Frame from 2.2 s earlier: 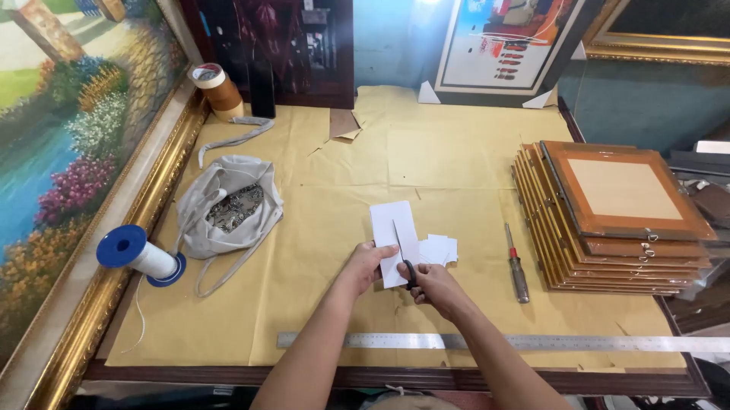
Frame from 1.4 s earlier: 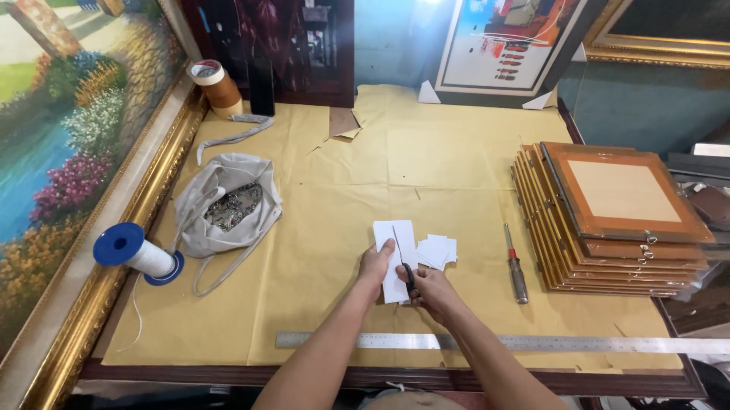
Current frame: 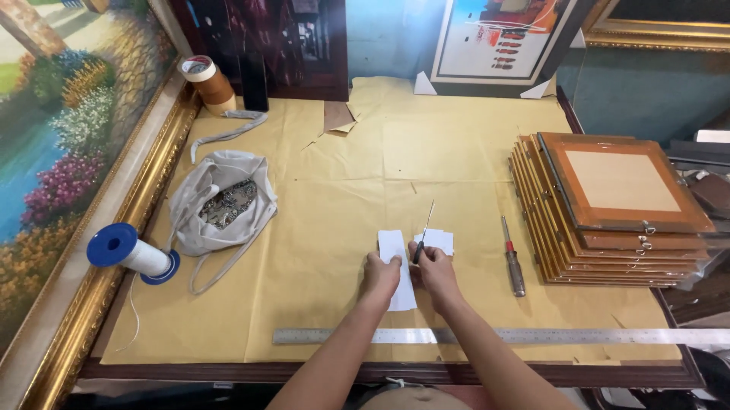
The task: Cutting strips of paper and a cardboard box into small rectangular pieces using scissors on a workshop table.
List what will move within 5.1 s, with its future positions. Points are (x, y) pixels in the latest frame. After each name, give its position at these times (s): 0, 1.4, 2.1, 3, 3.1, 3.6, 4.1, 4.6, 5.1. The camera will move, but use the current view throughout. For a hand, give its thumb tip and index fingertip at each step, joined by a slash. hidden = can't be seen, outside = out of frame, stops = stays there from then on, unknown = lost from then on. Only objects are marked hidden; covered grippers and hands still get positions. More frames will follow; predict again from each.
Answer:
black-handled scissors: (422, 240) (411, 239) (424, 230) (395, 268) (394, 266) (396, 269) (396, 269) (395, 269) (406, 261)
white paper strip: (397, 270) (344, 265) (374, 237) (348, 244) (345, 243) (349, 252) stops
left hand: (401, 257)/(379, 257) (361, 270)/(366, 262) (354, 231)/(340, 223) (359, 243)/(357, 248) (356, 242)/(353, 249) (357, 254)/(351, 260) stops
right hand: (403, 241)/(413, 251) (395, 248)/(405, 238) (407, 236)/(430, 228) (379, 285)/(387, 264) (378, 285)/(386, 263) (381, 286)/(387, 266) (381, 287)/(387, 267) (381, 287)/(386, 266) (393, 267)/(391, 261)

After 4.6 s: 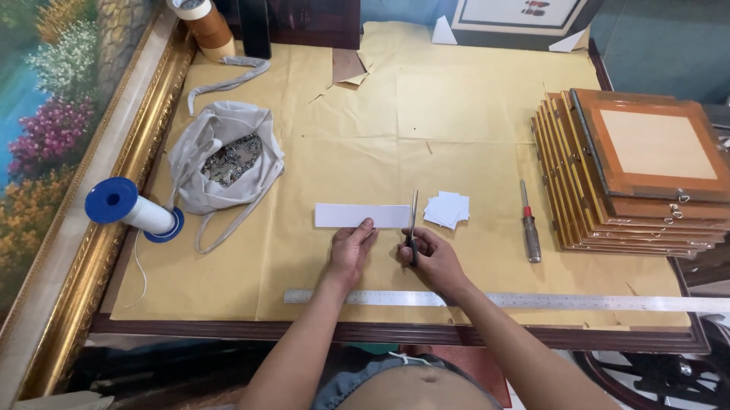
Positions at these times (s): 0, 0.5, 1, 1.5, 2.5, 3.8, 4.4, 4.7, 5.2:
black-handled scissors: (412, 235) (423, 226) (406, 238) (397, 234) (404, 229) (414, 226) (422, 230) stops
white paper strip: (363, 215) (358, 213) (356, 203) (372, 204) (379, 201) (389, 204) (397, 210) stops
left hand: (374, 216)/(365, 227) (368, 215)/(365, 223) (367, 204)/(366, 211) (386, 204)/(383, 216) (393, 203)/(389, 213) (405, 206)/(405, 218) (413, 214)/(413, 225) (416, 214)/(414, 222) (421, 215)/(417, 224)
right hand: (397, 253)/(401, 231) (410, 232)/(407, 226) (395, 248)/(402, 234) (383, 241)/(385, 238) (391, 233)/(392, 235) (404, 227)/(399, 232) (412, 231)/(408, 232) (413, 231)/(410, 229) (415, 227)/(412, 234)

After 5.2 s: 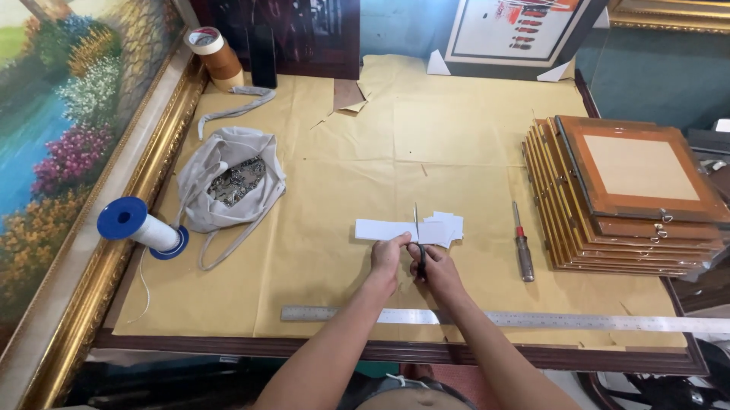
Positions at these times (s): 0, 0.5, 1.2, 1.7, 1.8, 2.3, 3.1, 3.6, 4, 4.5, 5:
black-handled scissors: (420, 246) (424, 232) (410, 238) (399, 240) (401, 239) (402, 241) (423, 241) (442, 243) (467, 244) (495, 249) (478, 227)
white paper strip: (396, 230) (384, 229) (380, 214) (390, 215) (395, 216) (395, 215) (415, 224) (420, 227) hidden hidden hidden
left hand: (415, 232)/(412, 241) (409, 233)/(410, 246) (370, 216)/(366, 218) (380, 216)/(378, 218) (385, 216)/(382, 219) (384, 215)/(381, 218) (407, 224)/(405, 226) (421, 228)/(416, 228) (406, 220)/(390, 215) (396, 255)/(389, 231) (330, 269)/(331, 238)
right hand: (409, 244)/(408, 251) (407, 235)/(418, 230) (398, 241)/(398, 241) (387, 244)/(390, 245) (390, 243)/(391, 245) (394, 246)/(393, 246) (412, 243)/(410, 245) (426, 240)/(424, 245) (449, 244)/(461, 245) (483, 268)/(489, 261) (472, 252)/(466, 240)

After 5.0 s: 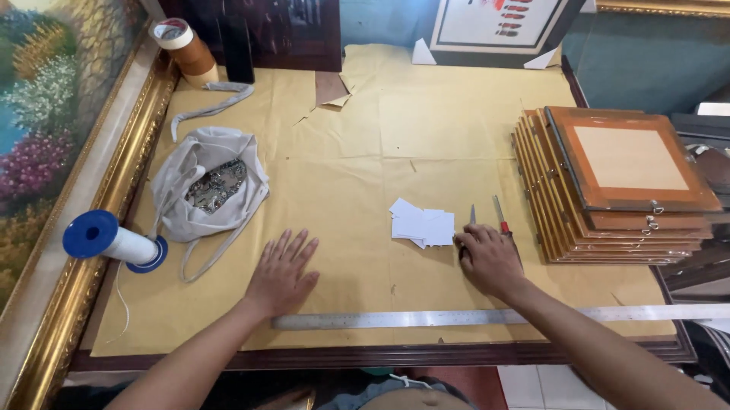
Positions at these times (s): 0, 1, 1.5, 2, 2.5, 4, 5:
pile of small white paper pieces: (422, 224) (422, 224) (422, 224) (422, 224) (403, 218) hidden (440, 242)
grey cloth bag of hardware: (210, 183) (210, 183) (210, 183) (210, 183) (210, 183) (191, 160) (205, 176)
left hand: (318, 276)/(318, 243) (298, 258)/(291, 237) (298, 258)/(292, 238) (295, 259)/(289, 238) (292, 259)/(288, 236) (161, 154)/(122, 118) (308, 239)/(292, 193)
right hand: (463, 251)/(457, 239) (464, 250)/(458, 241) (464, 250)/(459, 241) (470, 251)/(459, 239) (381, 235)/(388, 202) (209, 104)/(213, 87) (311, 196)/(317, 190)

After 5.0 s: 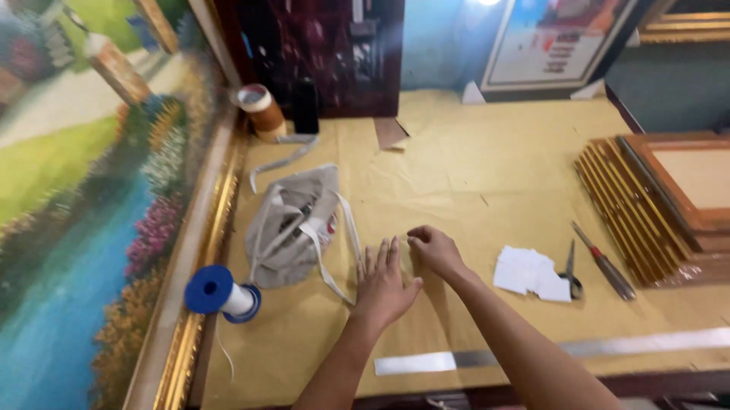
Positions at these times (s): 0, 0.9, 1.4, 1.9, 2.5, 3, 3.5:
left hand: (421, 283)/(396, 239) (566, 345)/(530, 317) (588, 344)/(550, 319) outside outside outside (622, 388)/(584, 362)
right hand: (409, 240)/(409, 233) (634, 309)/(616, 301) outside/(716, 304) outside outside outside (640, 372)/(622, 361)

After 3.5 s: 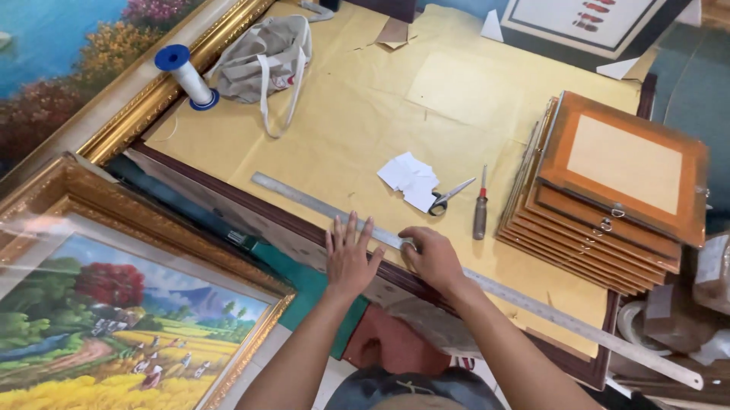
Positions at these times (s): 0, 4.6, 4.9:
green and white light bulb box: hidden (212, 209) (207, 224)
left hand: (383, 248)/(371, 219) (209, 229)/(186, 191) (193, 235)/(152, 190)

